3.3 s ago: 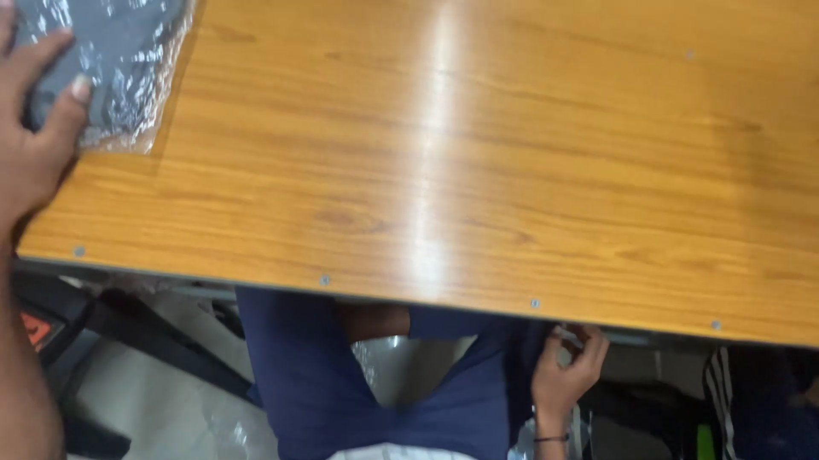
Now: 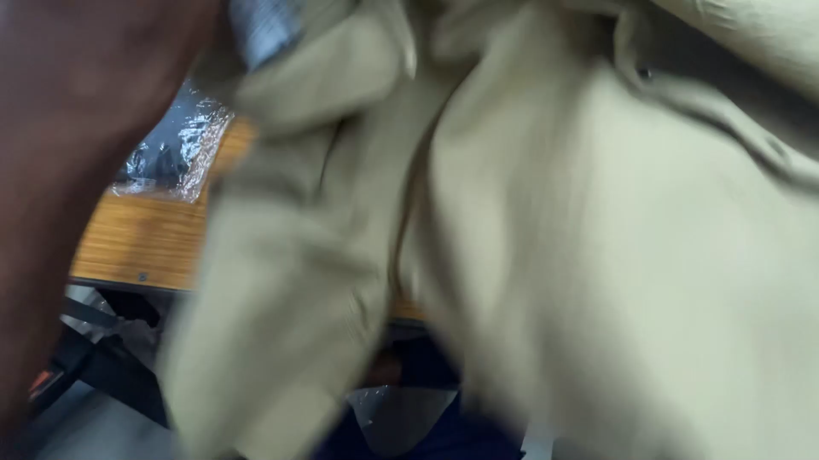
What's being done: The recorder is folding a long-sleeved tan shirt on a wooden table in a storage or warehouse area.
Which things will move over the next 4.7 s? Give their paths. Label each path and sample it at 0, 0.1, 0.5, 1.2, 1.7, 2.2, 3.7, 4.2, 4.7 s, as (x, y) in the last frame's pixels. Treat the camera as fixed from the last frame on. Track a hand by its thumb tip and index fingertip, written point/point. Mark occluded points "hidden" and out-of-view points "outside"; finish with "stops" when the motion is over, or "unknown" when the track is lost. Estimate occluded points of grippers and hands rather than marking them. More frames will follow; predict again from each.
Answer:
tan collared shirt: hidden (484, 140) (488, 196) (420, 262) (394, 268) (493, 234) (519, 268) (525, 271) (548, 269)

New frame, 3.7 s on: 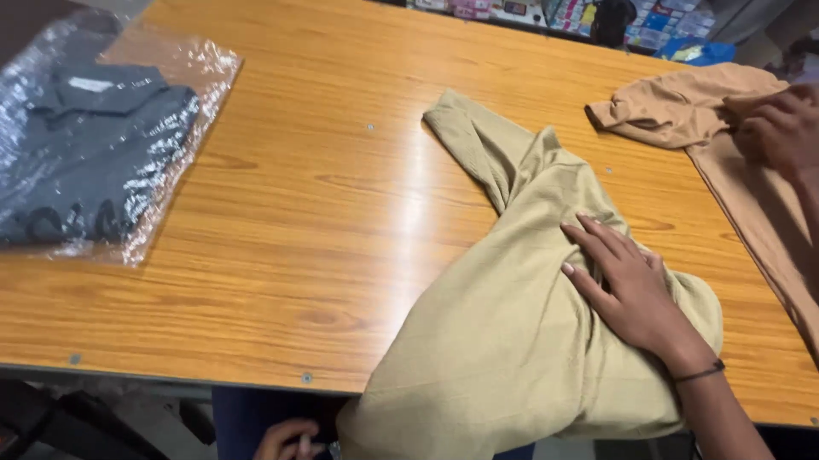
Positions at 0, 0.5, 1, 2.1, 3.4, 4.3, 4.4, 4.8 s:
tan collared shirt: (525, 307) (533, 318) (562, 335) (421, 319) (435, 200) (433, 180) stops
right hand: (567, 273)/(567, 228) (582, 257)/(607, 238) (631, 257)/(649, 247) (601, 268)/(580, 224) (536, 85)/(541, 63) (534, 69)/(539, 48) stops

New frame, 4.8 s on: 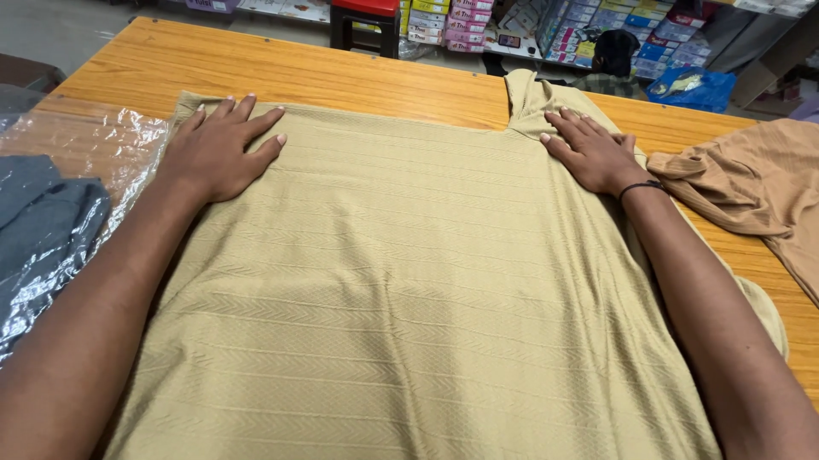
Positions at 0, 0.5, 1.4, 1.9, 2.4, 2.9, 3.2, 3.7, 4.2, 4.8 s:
tan collared shirt: (429, 287) (441, 324) outside outside outside (480, 450) outside outside outside outside
left hand: (279, 139)/(277, 107) (264, 139)/(281, 103) outside outside outside outside outside outside outside outside
right hand: (544, 144)/(549, 114) (516, 212)/(525, 157) outside outside outside outside outside outside outside (451, 440)/(447, 384)

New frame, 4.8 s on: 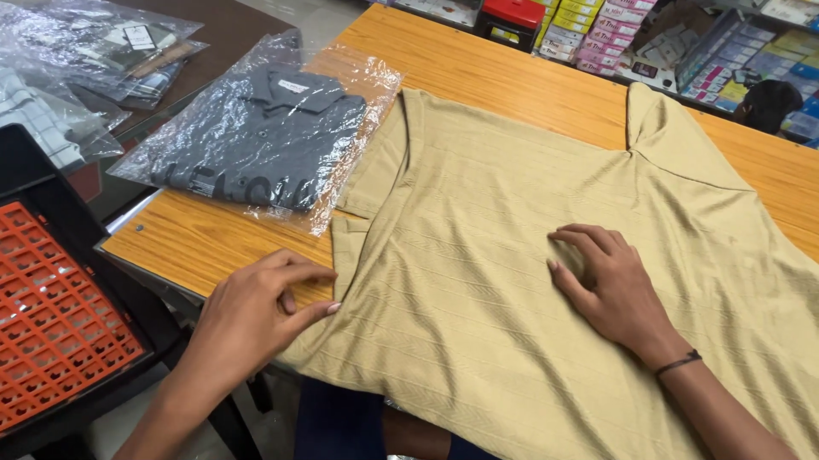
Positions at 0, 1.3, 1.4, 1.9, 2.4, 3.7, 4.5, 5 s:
tan collared shirt: (576, 287) (565, 285) (558, 286) (550, 279) (542, 277) (563, 279) stops
left hand: (339, 309)/(328, 275) (293, 363)/(285, 336) (267, 346)/(258, 335) (280, 365)/(264, 345) (253, 359)/(228, 361) (327, 251)/(314, 230) (323, 239)/(305, 220) (361, 237)/(345, 207)
right hand: (552, 269)/(554, 241) (548, 264)/(548, 237) (549, 264)/(548, 237) (549, 260)/(548, 233) (548, 258)/(547, 231) (545, 259)/(545, 230) (553, 254)/(556, 226) (661, 224)/(680, 197)

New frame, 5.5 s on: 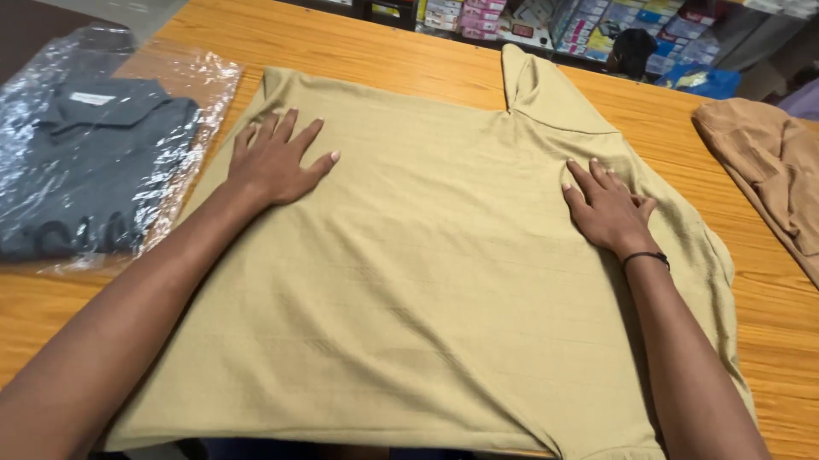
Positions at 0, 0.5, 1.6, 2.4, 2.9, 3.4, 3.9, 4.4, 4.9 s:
tan collared shirt: (448, 256) (451, 234) (452, 250) (453, 250) (457, 252) (464, 254) (465, 251) (460, 258) (465, 261)
left hand: (334, 157)/(319, 120) (328, 134)/(318, 99) (276, 378)/(293, 325) (166, 375)/(172, 340) (130, 389)/(174, 337) (137, 371)/(194, 325) (123, 384)/(171, 337) (211, 354)/(219, 279) (216, 361)/(217, 278)
right hand: (566, 191)/(571, 165) (567, 171)/(574, 146) (575, 391)/(577, 342) outside/(570, 423) outside/(568, 420) outside/(573, 420) outside/(575, 416) outside/(610, 403) (636, 434)/(637, 368)

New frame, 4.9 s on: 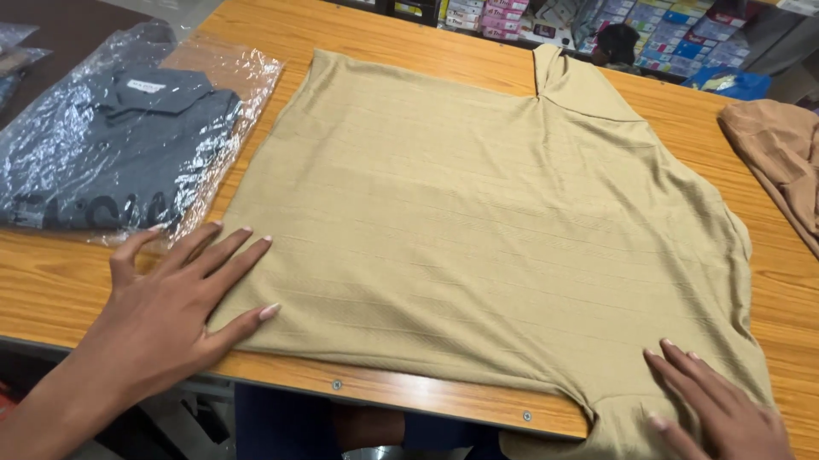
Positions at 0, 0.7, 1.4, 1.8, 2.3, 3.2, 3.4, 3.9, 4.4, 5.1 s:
tan collared shirt: (493, 236) (458, 217) (452, 211) (450, 212) (451, 216) (457, 215) (455, 215) (470, 213) (477, 219) (478, 216)
left hand: (263, 310)/(265, 237) (342, 160)/(340, 123) (332, 158)/(326, 117) (328, 158)/(325, 118) (324, 158)/(322, 118) (368, 240)/(398, 186) (369, 240)/(396, 185) (383, 317)/(385, 290) (341, 311)/(338, 296) (286, 333)/(286, 303)
right hand: (650, 414)/(654, 351) (601, 224)/(605, 187) (609, 211)/(613, 176) (616, 209)/(614, 176) (620, 216)/(621, 179) (573, 260)/(559, 201) (571, 260)/(561, 202) (571, 251)/(563, 197) stops

